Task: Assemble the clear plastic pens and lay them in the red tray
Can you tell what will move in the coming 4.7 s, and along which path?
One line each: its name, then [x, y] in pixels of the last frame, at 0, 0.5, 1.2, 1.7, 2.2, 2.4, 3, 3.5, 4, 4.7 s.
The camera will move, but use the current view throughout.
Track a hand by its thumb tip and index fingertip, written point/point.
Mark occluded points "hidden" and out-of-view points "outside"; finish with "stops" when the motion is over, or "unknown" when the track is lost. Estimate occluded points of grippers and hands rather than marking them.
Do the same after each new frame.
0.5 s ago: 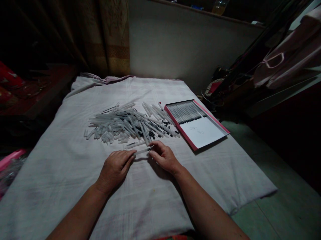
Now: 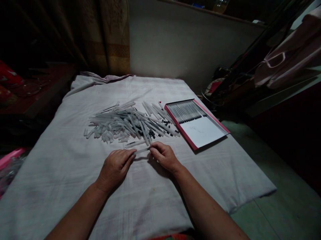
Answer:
clear plastic pen: [141, 151] [141, 151] [141, 151] [141, 151] [142, 150] [152, 142] [150, 141] [149, 145] [147, 146] [144, 154]
clear pen cap: hidden hidden hidden hidden hidden hidden [129, 144] [127, 145] [130, 146] [132, 156]
left hand: [134, 157]/[136, 152] [134, 157]/[136, 152] [134, 157]/[136, 152] [134, 157]/[137, 152] [129, 150]/[130, 145] [124, 141]/[124, 139] [133, 147]/[128, 144] [128, 143]/[124, 144] [131, 145]/[128, 147] [135, 154]/[134, 164]
right hand: [150, 150]/[149, 150] [150, 151]/[149, 149] [150, 150]/[149, 153] [150, 149]/[152, 157] [153, 150]/[150, 150] [160, 144]/[158, 143] [164, 142]/[160, 141] [161, 144]/[157, 144] [156, 146]/[153, 145] [155, 153]/[153, 153]

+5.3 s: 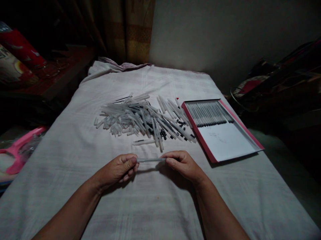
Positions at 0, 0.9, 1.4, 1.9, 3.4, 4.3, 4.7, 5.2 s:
clear plastic pen: [151, 160] [153, 160] [149, 157] [200, 117] hidden hidden hidden hidden
left hand: [139, 157]/[133, 172] [142, 156]/[136, 170] [141, 153]/[136, 166] [140, 151]/[140, 154] [134, 148]/[134, 149] [138, 153]/[141, 147] [137, 152]/[140, 145] [136, 151]/[139, 145]
right hand: [164, 161]/[160, 161] [164, 159]/[160, 162] [162, 158]/[159, 163] [206, 114]/[201, 116] [177, 138]/[176, 137] [179, 141]/[177, 140] [180, 142]/[180, 141] [183, 142]/[183, 142]

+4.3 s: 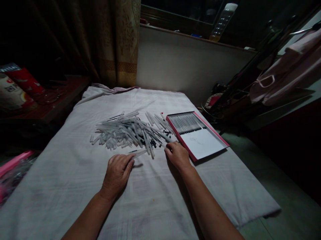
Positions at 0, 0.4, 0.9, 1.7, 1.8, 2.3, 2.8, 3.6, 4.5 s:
thin pen ink refill: hidden hidden hidden [156, 150] [156, 151] [154, 150] [141, 153] hidden hidden
small black pen end plug: hidden hidden hidden hidden hidden hidden hidden [162, 144] [151, 155]
left hand: [133, 162]/[136, 157] [132, 161]/[134, 155] [131, 160]/[133, 155] [128, 158]/[130, 153] [128, 158]/[130, 153] [128, 159]/[130, 154] [131, 161]/[134, 154] [131, 161]/[134, 154] [135, 163]/[138, 156]
right hand: [167, 148]/[166, 147] [168, 149]/[168, 148] [171, 149]/[171, 149] [174, 149]/[172, 149] [174, 149]/[172, 149] [172, 149]/[170, 149] [153, 154]/[150, 148] [161, 145]/[160, 145] [152, 156]/[150, 154]

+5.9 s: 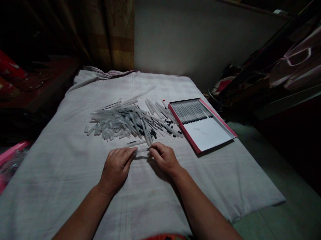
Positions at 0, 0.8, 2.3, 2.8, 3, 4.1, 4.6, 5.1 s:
clear plastic pen barrel: [141, 150] [141, 151] [148, 151] [149, 146] [148, 148] [146, 160] stops
clear pen cap: hidden hidden hidden [124, 142] [128, 146] [136, 159] stops
left hand: [134, 156]/[137, 149] [134, 157]/[137, 150] [126, 136]/[127, 133] [127, 144]/[126, 140] [129, 150]/[128, 145] [135, 159]/[141, 157] [134, 157]/[140, 156] [135, 155]/[141, 155]
right hand: [151, 151]/[149, 150] [151, 151]/[149, 151] [157, 149]/[153, 148] [155, 148]/[151, 147] [156, 149]/[151, 149] [153, 163]/[151, 167] [151, 160]/[149, 168] [150, 159]/[148, 165]

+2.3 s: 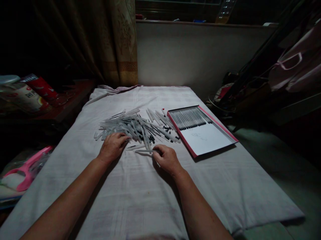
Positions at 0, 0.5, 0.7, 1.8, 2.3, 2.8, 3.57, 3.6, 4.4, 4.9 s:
clear plastic pen barrel: [146, 154] [146, 149] [145, 151] [142, 161] [140, 160] [141, 160] [197, 117] [199, 117] hidden hidden
clear pen cap: hidden [125, 146] [128, 149] [133, 160] [133, 159] [134, 159] hidden hidden hidden hidden
left hand: [127, 141]/[129, 138] [127, 147]/[127, 144] [129, 152]/[128, 149] [132, 159]/[139, 159] [131, 158]/[137, 158] [132, 156]/[138, 157] [128, 151]/[132, 148] stops
right hand: [155, 152]/[151, 152] [152, 152]/[149, 151] [152, 152]/[148, 152] [148, 163]/[147, 169] [146, 162]/[146, 169] [146, 160]/[144, 167] [200, 121]/[199, 120] [201, 121]/[200, 119] [177, 121]/[176, 120] [172, 120]/[170, 120]

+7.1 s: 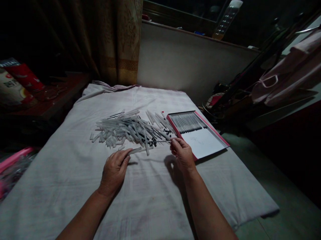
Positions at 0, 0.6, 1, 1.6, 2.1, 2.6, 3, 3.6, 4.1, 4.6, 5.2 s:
clear plastic pen barrel: [134, 151] [134, 152] [139, 154] [136, 152] [139, 154] [142, 155] stops
thin pen ink refill: [159, 141] [153, 147] [148, 151] hidden hidden hidden hidden hidden hidden hidden hidden
small black pen end plug: hidden hidden hidden [155, 146] [153, 149] [149, 154] stops
left hand: [129, 157]/[132, 151] [129, 158]/[133, 151] [132, 161]/[136, 153] [130, 158]/[131, 154] [132, 160]/[134, 155] [134, 161]/[137, 155] [135, 162]/[138, 156] stops
right hand: [170, 140]/[169, 141] [168, 141]/[168, 144] [159, 146]/[157, 149] [157, 148]/[153, 145] [153, 149]/[152, 148] [149, 156]/[147, 153] [150, 157]/[145, 154] [151, 157]/[149, 157] stops

